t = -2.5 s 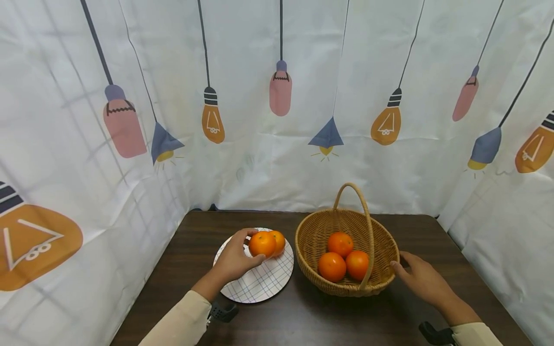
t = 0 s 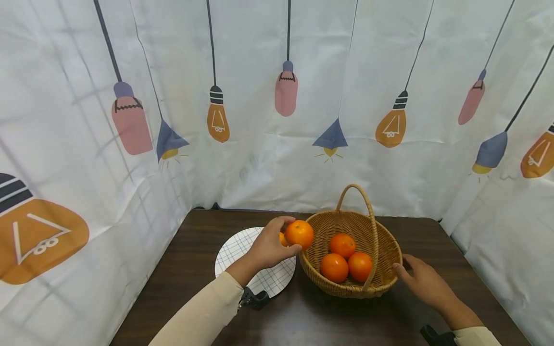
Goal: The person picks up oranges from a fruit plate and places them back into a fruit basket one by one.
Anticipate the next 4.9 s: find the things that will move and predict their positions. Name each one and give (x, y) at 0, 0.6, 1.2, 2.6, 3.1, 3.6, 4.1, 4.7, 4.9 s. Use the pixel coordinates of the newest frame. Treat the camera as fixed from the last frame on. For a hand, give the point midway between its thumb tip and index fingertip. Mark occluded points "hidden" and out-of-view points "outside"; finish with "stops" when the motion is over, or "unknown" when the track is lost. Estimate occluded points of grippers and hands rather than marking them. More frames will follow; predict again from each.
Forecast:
orange: (299, 235) (306, 234) (311, 237) (323, 245) stops
left hand: (290, 235) (297, 234) (303, 236) (282, 240) (271, 241) (265, 242) stops

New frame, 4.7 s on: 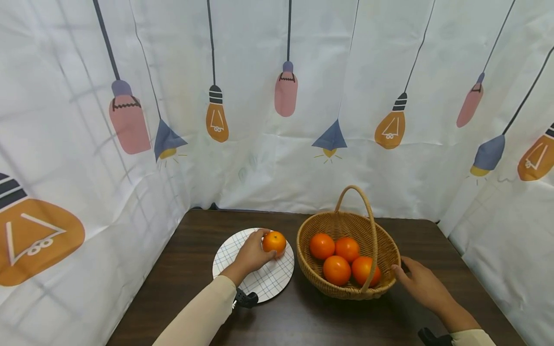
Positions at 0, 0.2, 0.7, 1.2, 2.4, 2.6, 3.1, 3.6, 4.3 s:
orange: (274, 243) (274, 244) (274, 244) (274, 246) (278, 234) (281, 230) (289, 228) (301, 230) (312, 231)
left hand: (264, 244) (264, 245) (264, 245) (264, 247) (268, 235) (271, 232) (278, 230) (291, 231) (302, 232)

